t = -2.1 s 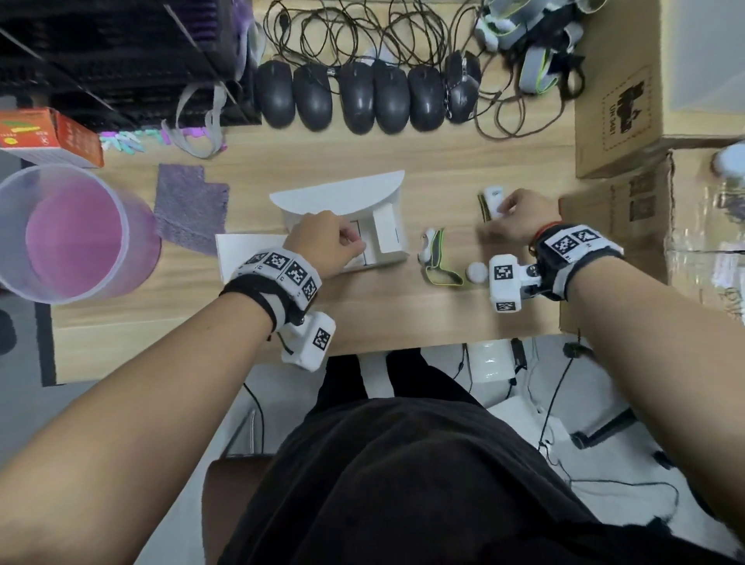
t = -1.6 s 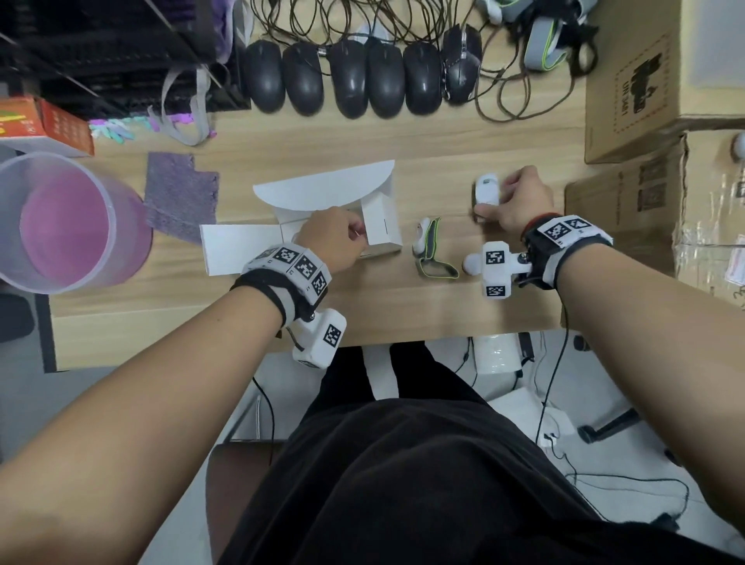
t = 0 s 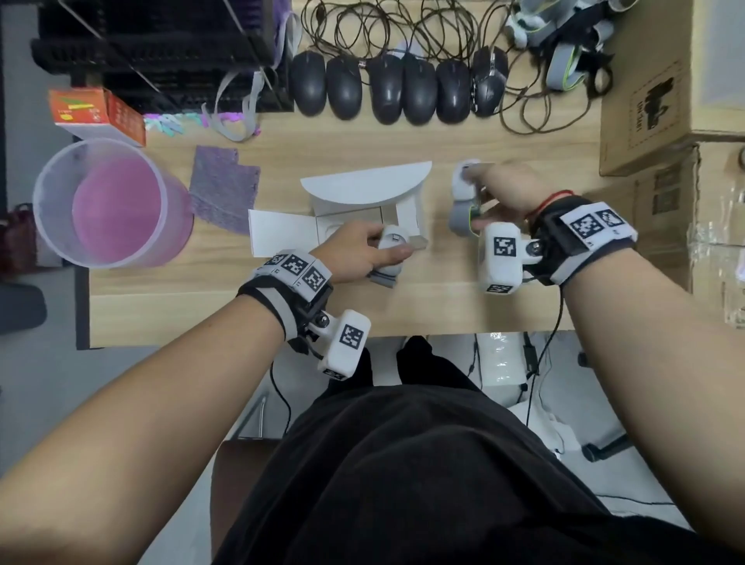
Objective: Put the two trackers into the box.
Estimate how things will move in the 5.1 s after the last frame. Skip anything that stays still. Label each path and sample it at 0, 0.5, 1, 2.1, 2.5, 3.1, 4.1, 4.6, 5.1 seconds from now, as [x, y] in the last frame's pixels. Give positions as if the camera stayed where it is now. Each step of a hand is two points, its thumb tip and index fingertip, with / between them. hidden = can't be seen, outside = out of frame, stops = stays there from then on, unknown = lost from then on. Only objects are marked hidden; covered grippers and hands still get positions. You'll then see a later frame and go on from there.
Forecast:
white tracker with grey-green strap: [391, 249] [381, 226] [344, 242] [345, 254] [345, 252] [374, 226] [407, 226] stops
white tracker with grey-green strap: [464, 193] [407, 169] [363, 236] [400, 229] [401, 227] [403, 225] [428, 207] [424, 218] [428, 222]
left hand: [417, 247]/[405, 251] [404, 226]/[408, 182] [357, 264]/[358, 216] [338, 262]/[360, 236] [340, 264]/[360, 234] [386, 236]/[363, 211] [403, 251]/[403, 224] [393, 248]/[400, 223] [392, 246]/[394, 225]
right hand: [462, 176]/[467, 191] [403, 164]/[399, 188] [363, 238]/[365, 237] [409, 220]/[419, 226] [408, 218]/[418, 221] [410, 213]/[400, 213] [430, 199]/[438, 204] [433, 205]/[432, 194] [426, 215]/[434, 208]

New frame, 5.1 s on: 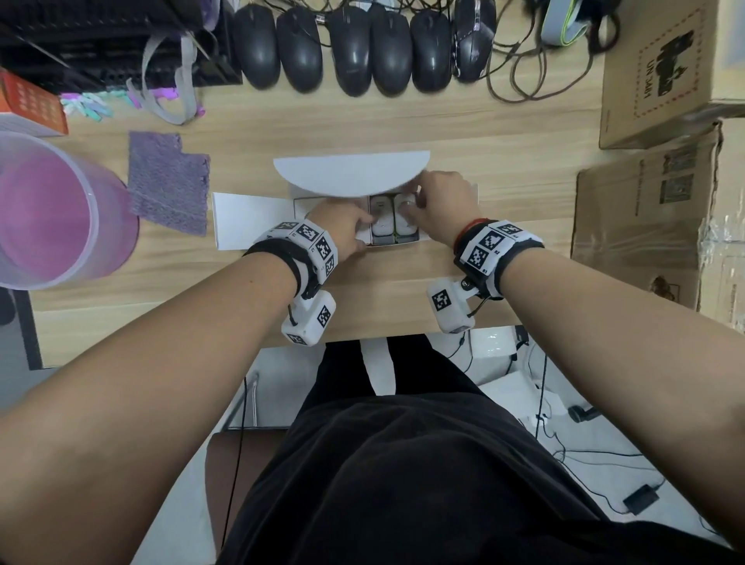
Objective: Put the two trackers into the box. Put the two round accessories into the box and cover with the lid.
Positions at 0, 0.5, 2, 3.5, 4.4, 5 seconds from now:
small round white accessory: hidden hidden [447, 271] [304, 233] [318, 226] [318, 226]
small round white accessory: hidden hidden [461, 264] [351, 230] [349, 222] [349, 222]
left hand: [366, 243]/[368, 217] [365, 238]/[364, 223] [445, 251]/[437, 265] [305, 232]/[307, 227] [310, 221]/[322, 181] [328, 264]/[323, 156]
right hand: [403, 207]/[412, 198] [434, 194]/[436, 190] [447, 286]/[446, 264] [356, 232]/[348, 235] [372, 189]/[369, 177] [374, 219]/[386, 184]

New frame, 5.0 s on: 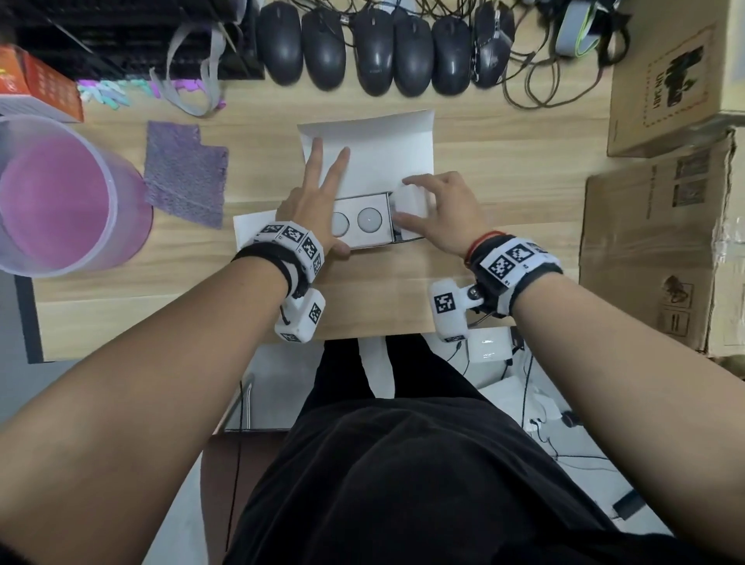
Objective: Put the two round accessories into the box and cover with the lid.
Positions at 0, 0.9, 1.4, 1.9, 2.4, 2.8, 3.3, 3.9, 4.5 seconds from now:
left hand: [347, 259]/[347, 152] [343, 262]/[346, 155] [346, 250]/[339, 152] [323, 191]/[294, 190] [351, 235]/[390, 202] [365, 233]/[376, 209] [352, 235]/[378, 209] [340, 259]/[347, 203] [346, 246]/[323, 193]
right hand: [396, 216]/[406, 182] [383, 214]/[416, 193] [386, 208]/[430, 170] [402, 131]/[389, 130] [430, 156]/[405, 149] [428, 153]/[405, 148] [424, 149]/[401, 141] [389, 181]/[394, 152] [392, 241]/[390, 181]

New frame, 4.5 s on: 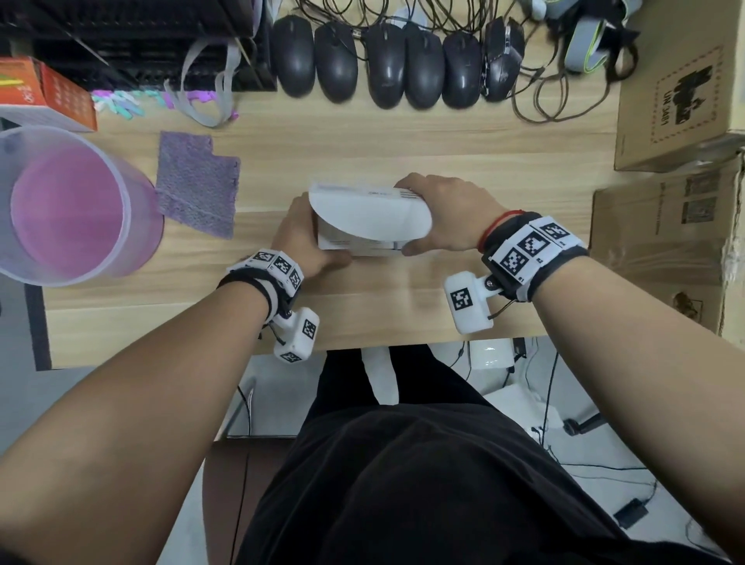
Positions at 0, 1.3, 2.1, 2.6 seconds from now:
white cardboard box with lid: [368, 221] [387, 188] [378, 185] [387, 199]
left hand: [356, 257]/[333, 204] [386, 191]/[394, 183] [386, 157]/[358, 166] [365, 231]/[345, 173]
right hand: [403, 253]/[401, 194] [404, 181]/[402, 163] [392, 222]/[392, 180] [417, 237]/[420, 178]

